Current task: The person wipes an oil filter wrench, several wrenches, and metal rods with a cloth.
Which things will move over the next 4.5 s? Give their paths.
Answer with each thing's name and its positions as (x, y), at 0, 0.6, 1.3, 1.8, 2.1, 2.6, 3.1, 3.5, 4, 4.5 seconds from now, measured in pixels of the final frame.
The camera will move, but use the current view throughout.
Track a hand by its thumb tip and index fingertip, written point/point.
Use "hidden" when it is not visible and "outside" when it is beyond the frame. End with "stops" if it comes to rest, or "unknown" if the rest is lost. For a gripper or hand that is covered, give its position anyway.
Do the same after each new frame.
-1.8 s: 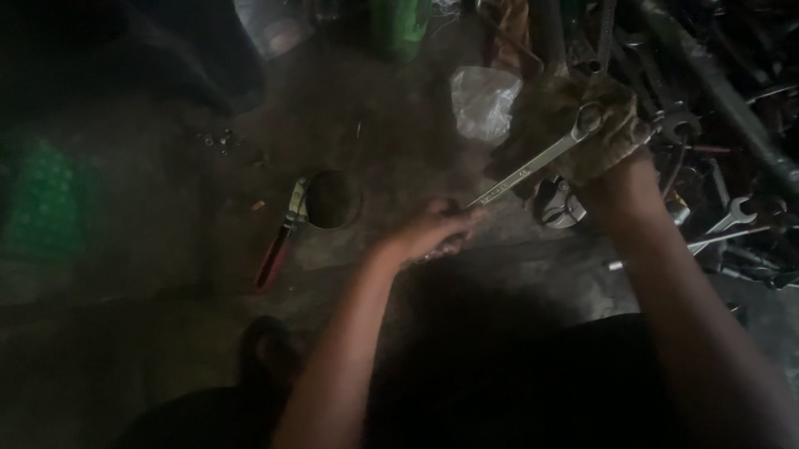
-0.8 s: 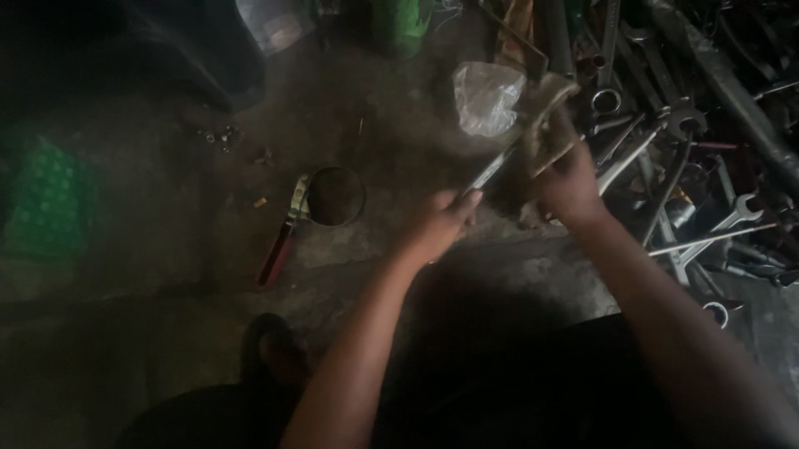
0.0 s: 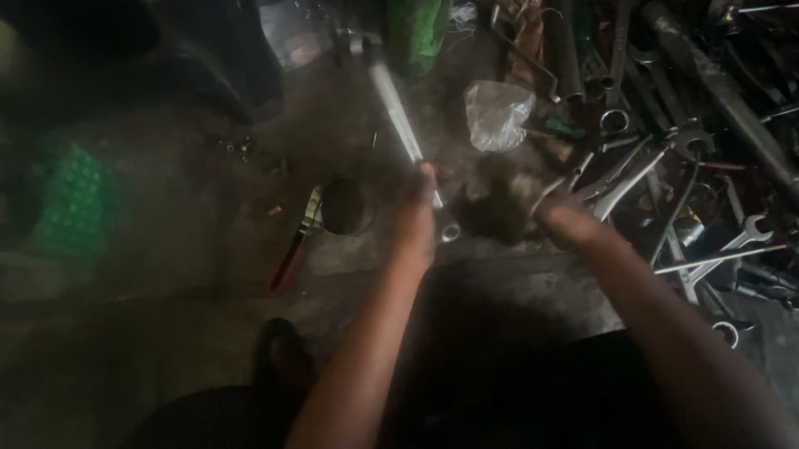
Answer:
dirty brown cloth: (518, 200) (530, 177) (577, 201) (478, 183) (450, 193) (490, 233) (492, 183) (487, 193) (427, 224) (422, 237)
offset double ring wrench: (403, 131) (387, 175) (470, 197) (398, 204) (388, 172) (411, 176) (406, 206) (379, 187) (321, 185) (320, 195)
left hand: (427, 168)/(447, 176) (433, 167)/(446, 170) (481, 194)/(503, 189) (434, 184)/(425, 170) (420, 173)/(423, 176) (437, 168)/(444, 177) (414, 186)/(437, 189) (408, 164)/(420, 178) (343, 163)/(364, 183) (322, 168)/(350, 186)
right hand: (522, 178)/(512, 178) (521, 177)/(509, 161) (539, 238)/(550, 204) (487, 195)/(480, 168) (467, 223)/(456, 191) (541, 178)/(503, 153) (499, 224)/(515, 164) (505, 203)/(502, 171) (439, 290)/(410, 249) (428, 308)/(404, 268)

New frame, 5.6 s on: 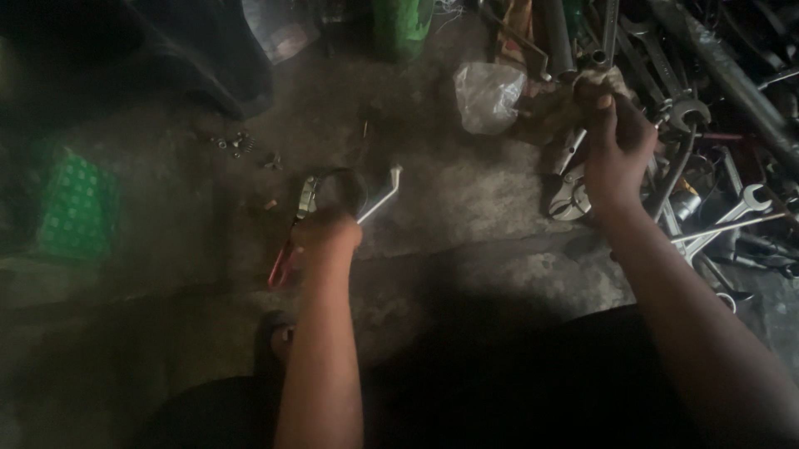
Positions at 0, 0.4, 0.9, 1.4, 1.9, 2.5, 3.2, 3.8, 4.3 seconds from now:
dirty brown cloth: (568, 106) (583, 116) (492, 197) (468, 202) (482, 188) (480, 216) (531, 162) (798, 100) outside
offset double ring wrench: (360, 218) (370, 217) (353, 240) stops
left hand: (349, 226)/(335, 229) (347, 214)/(336, 217) (478, 176)/(474, 154) (435, 136)/(404, 120) (458, 146)/(442, 134) (430, 127)/(421, 130) (392, 125)/(403, 108) (506, 233)/(509, 224) (606, 122)/(603, 118)
right hand: (604, 98)/(586, 95) (589, 104)/(593, 93) (497, 187)/(477, 171) (491, 201)/(494, 174) (495, 176)/(481, 156) (531, 178)/(502, 185) (577, 142)/(567, 145) outside outside

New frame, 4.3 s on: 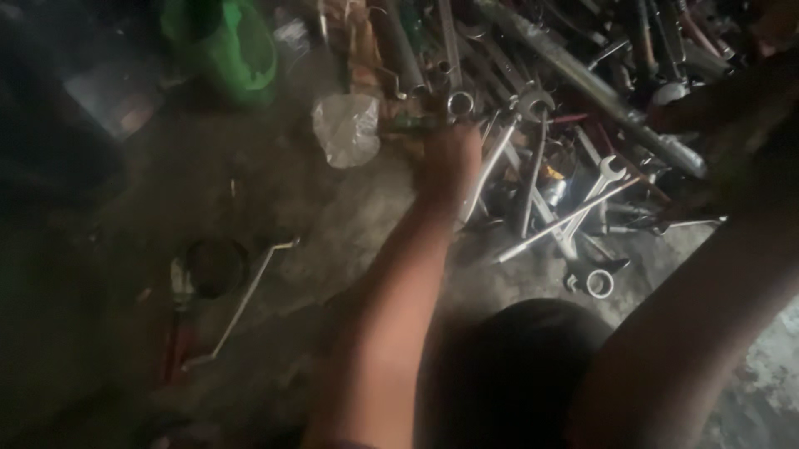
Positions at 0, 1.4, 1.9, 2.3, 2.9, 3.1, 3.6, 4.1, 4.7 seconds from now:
dirty brown cloth: (743, 125) (378, 179) (442, 131) (370, 186) (451, 111) (358, 198) (345, 269) (368, 214) (402, 163)
dark straight metal rod: hidden (313, 149) (341, 219) (296, 178) (311, 223) (265, 167) (175, 255) (188, 242) (259, 221)
left hand: (473, 122)/(470, 119) (380, 236)/(380, 234) (395, 235)/(392, 225) (357, 218)/(348, 205) (379, 223)/(383, 199) (303, 221)/(318, 192) (270, 208)/(279, 193) (213, 209)/(209, 202) (261, 215)/(259, 205)
right hand: (733, 39)/(708, 30) (376, 190)/(365, 178) (450, 127)/(442, 130) (365, 190)/(362, 187) (476, 95)/(444, 109) (354, 200)/(360, 179) (336, 292)/(329, 290) (375, 224)/(382, 217) (405, 154)/(404, 138)

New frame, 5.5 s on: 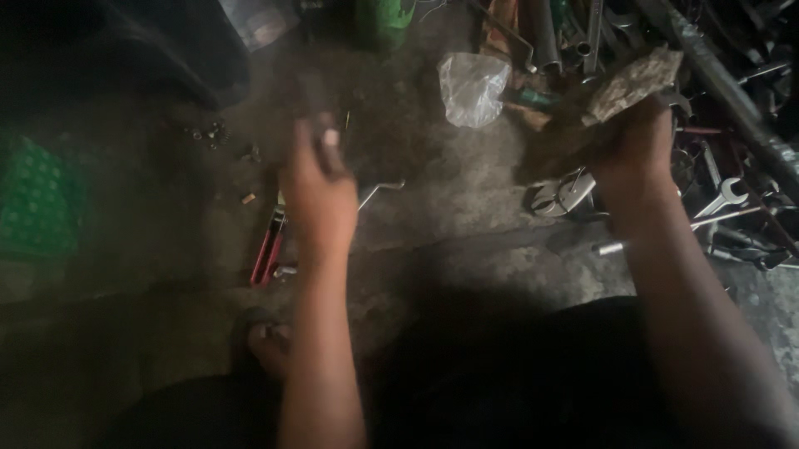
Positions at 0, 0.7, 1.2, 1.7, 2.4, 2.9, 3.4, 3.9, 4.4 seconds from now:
dirty brown cloth: (612, 102) (624, 98) (591, 116) (495, 143) (578, 117) (747, 137) outside (633, 134) (498, 190)
dark straight metal rod: (318, 118) (380, 199) (361, 243) stops
tubular socket wrench: (567, 137) (567, 137) (567, 137) (567, 137) (567, 137) (567, 137) (567, 137) (419, 174) (429, 155)
left hand: (325, 134)/(327, 131) (372, 205)/(369, 202) (445, 164)/(419, 136) (454, 162)/(447, 140) (572, 235)/(577, 208) (541, 252)/(542, 246) (557, 165)/(545, 154) (448, 188)/(437, 166) (459, 164)/(438, 131)
right hand: (644, 75)/(605, 70) (676, 70)/(636, 59) (608, 113)/(598, 112) (477, 181)/(490, 150) (582, 86)/(572, 82) (796, 48)/(779, 35) outside (648, 100)/(634, 83) (505, 185)/(492, 171)

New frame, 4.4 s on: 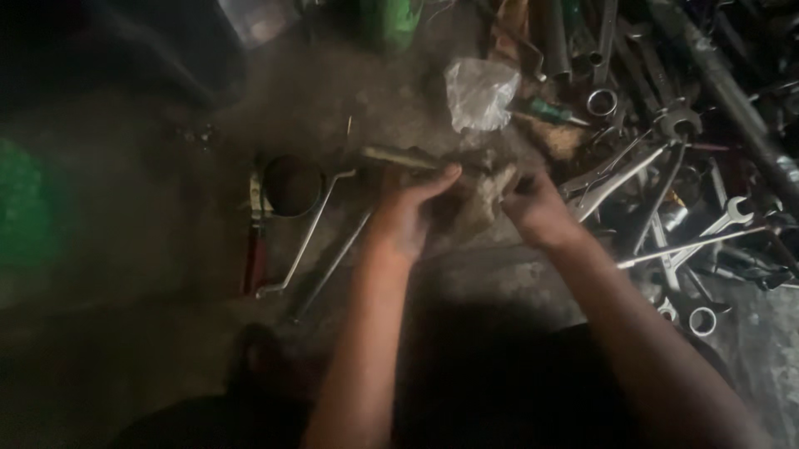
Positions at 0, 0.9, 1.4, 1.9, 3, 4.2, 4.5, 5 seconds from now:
dirty brown cloth: (489, 197) (488, 270) (485, 238) (488, 203) (502, 223) (518, 187) (530, 170) (522, 176)
tubular socket wrench: (418, 161) (408, 183) (433, 182) (413, 174) (494, 142) (487, 154) (451, 158) (468, 166)
left hand: (449, 171)/(428, 136) (463, 208)/(443, 177) (435, 171)/(432, 166) (426, 166)/(419, 165) (422, 162)/(429, 152) (480, 200)/(458, 170) (473, 191)/(427, 160) (470, 178)/(477, 183)
right hand: (496, 192)/(484, 177) (479, 222)/(457, 213) (479, 206)/(468, 212) (510, 205)/(506, 170) (493, 181)/(491, 176) (547, 151)/(478, 157) (575, 147)/(485, 138) (537, 148)/(496, 144)

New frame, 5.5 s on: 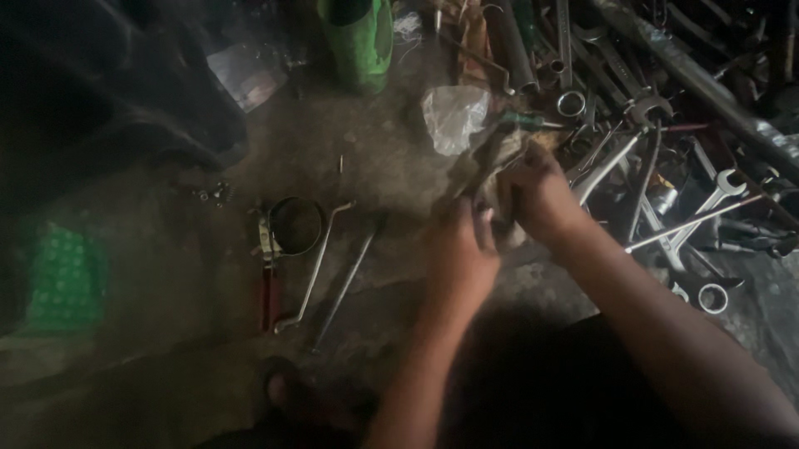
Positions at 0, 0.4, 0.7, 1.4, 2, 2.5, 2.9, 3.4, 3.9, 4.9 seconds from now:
dirty brown cloth: (493, 168) (525, 150) (523, 145) (558, 140) (549, 111) (493, 183) (545, 264) outside (731, 268) outside
tubular socket wrench: (484, 200) (499, 190) (498, 196) (413, 235) (333, 278) stops
left hand: (491, 211)/(483, 214) (490, 207)/(494, 216) (479, 205)/(501, 220) (408, 240)/(407, 241) (474, 204)/(424, 144) (444, 216)/(454, 193) (554, 328)/(580, 302) outside (635, 261)/(639, 252) (657, 237)/(620, 233)
right hand: (502, 178)/(492, 141) (520, 149)/(511, 129) (525, 145)/(519, 123) (600, 112)/(582, 109) (553, 129)/(557, 94) (466, 248)/(478, 184) (532, 227)/(493, 213) outside/(759, 213) (723, 219)/(713, 207) outside

